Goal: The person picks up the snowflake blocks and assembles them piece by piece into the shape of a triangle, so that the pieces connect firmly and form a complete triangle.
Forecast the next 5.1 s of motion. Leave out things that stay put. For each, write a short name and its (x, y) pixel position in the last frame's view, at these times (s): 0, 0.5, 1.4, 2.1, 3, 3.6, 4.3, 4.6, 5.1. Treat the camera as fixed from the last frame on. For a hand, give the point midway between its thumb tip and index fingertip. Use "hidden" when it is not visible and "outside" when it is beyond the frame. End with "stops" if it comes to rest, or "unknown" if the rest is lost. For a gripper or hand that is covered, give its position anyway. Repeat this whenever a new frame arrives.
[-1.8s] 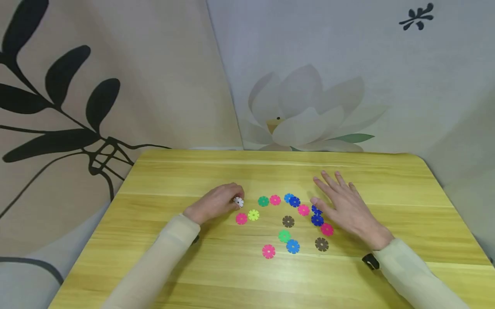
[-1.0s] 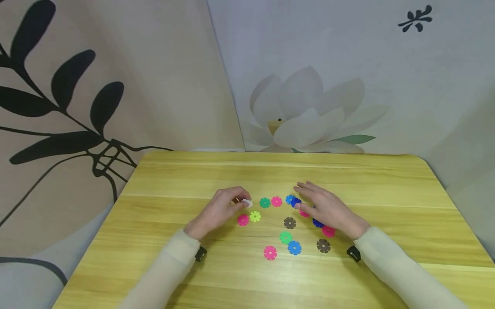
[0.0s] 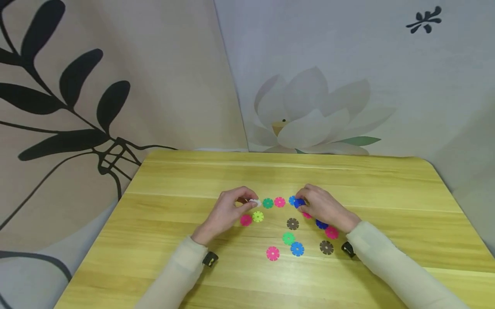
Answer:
white snowflake block: (254, 202) (257, 201) (268, 201) (273, 201) (276, 200) (280, 199) (278, 204) (276, 203) (273, 205)
dark blue snowflake block: (299, 203) (299, 203) (296, 201) (289, 200) (287, 200) (287, 200) (287, 205) (286, 205) (283, 206)
left hand: (253, 203) (255, 201) (262, 201) (268, 201) (271, 201) (274, 201) (273, 205) (275, 203) (278, 208)
right hand: (293, 204) (293, 203) (292, 200) (285, 197) (281, 198) (284, 198) (285, 203) stops

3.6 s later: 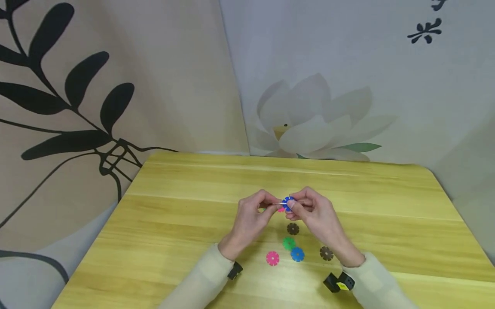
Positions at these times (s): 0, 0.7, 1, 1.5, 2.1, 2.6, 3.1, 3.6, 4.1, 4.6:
white snowflake block: (281, 203) (279, 208) (277, 207) (274, 209) (273, 211) stops
dark blue snowflake block: (288, 204) (288, 209) (287, 209) (284, 210) stops
pink snowflake block: (308, 219) (308, 219) (308, 219) (308, 219) (308, 219) (309, 219) (306, 211) (297, 209) (293, 211) (291, 211)
left hand: (276, 205) (274, 209) (276, 207) (279, 212) stops
right hand: (285, 202) (286, 207) (285, 206) (285, 207) (300, 209) (302, 220) (300, 212) (291, 210) (287, 213) (285, 214)

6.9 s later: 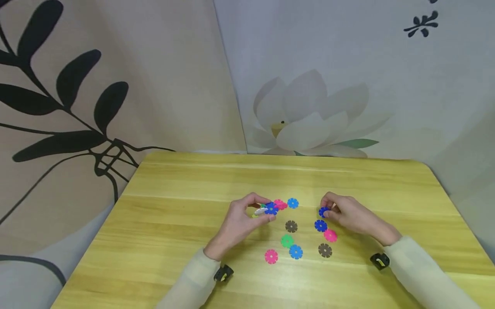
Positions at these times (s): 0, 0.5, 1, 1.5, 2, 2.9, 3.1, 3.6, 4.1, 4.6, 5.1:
dark blue snowflake block: (324, 212) (318, 207) (311, 203) (302, 205) (300, 205) (298, 208) (297, 208) (293, 208) (289, 209) (285, 208) (283, 207)
left hand: (268, 211) (271, 211) (276, 211) (276, 211) (277, 212) (276, 213) (275, 212) (279, 210) (276, 211) (272, 211) (270, 209)
right hand: (318, 212) (312, 206) (304, 201) (296, 201) (294, 202) (290, 204) (289, 204) (286, 203) (286, 203) (308, 207) (313, 220)

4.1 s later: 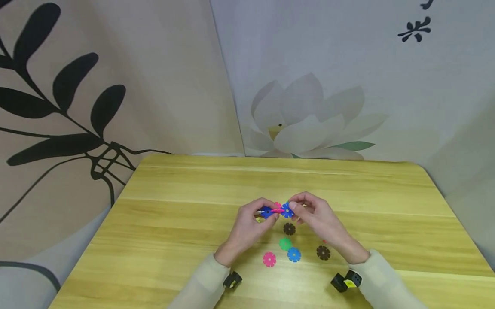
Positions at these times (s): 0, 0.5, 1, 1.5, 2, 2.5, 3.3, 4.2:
dark blue snowflake block: (318, 227) (318, 227) (318, 227) (319, 226) (313, 215) (307, 210) (299, 206) (294, 207)
right hand: (284, 205) (306, 208) (311, 222) (312, 228) (308, 218) (301, 213) (293, 210) (288, 212)

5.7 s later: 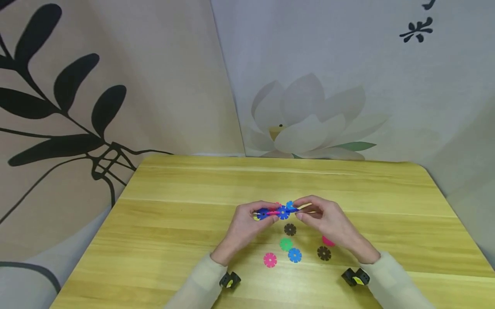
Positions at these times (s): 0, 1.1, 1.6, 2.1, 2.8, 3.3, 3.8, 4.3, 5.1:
white snowflake block: (255, 214) (256, 215) (262, 213) (259, 201) (270, 175) (274, 176) (272, 177) (271, 175) (277, 177)
dark blue snowflake block: (262, 213) (262, 216) (267, 216) (267, 206) (275, 185) (276, 185) (274, 186) (275, 185) (279, 187)
pink snowflake block: (273, 212) (273, 219) (280, 224) (275, 211) (278, 194) (277, 196) (275, 196) (275, 195) (279, 196)
dark blue snowflake block: (284, 212) (282, 223) (286, 228) (283, 218) (280, 204) stops
dark blue snowflake block: (292, 209) (291, 226) (291, 231) (289, 223) (281, 213) (279, 214) stops
left hand: (275, 212) (274, 219) (278, 213) (248, 183) (271, 213) stops
right hand: (291, 210) (305, 225) (289, 230) (286, 223) (280, 215) (281, 215) (310, 227) (319, 239) (325, 235)

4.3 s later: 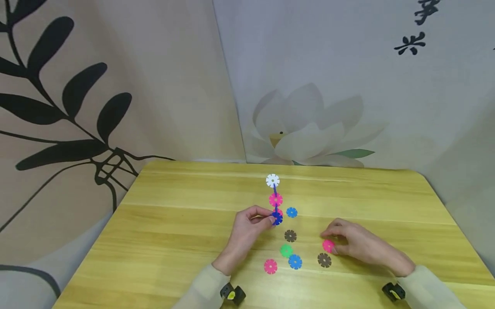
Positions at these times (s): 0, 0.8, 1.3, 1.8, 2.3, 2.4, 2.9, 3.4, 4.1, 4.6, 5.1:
pink snowflake block: (328, 245) (333, 239) (320, 225) (309, 218) (296, 217) (294, 217) (289, 217) (284, 217) (284, 217) stops
right hand: (319, 244) (325, 240) (315, 226) (303, 219) (290, 220) (289, 219) (284, 219) (283, 222) (284, 220) (285, 232) (288, 234)

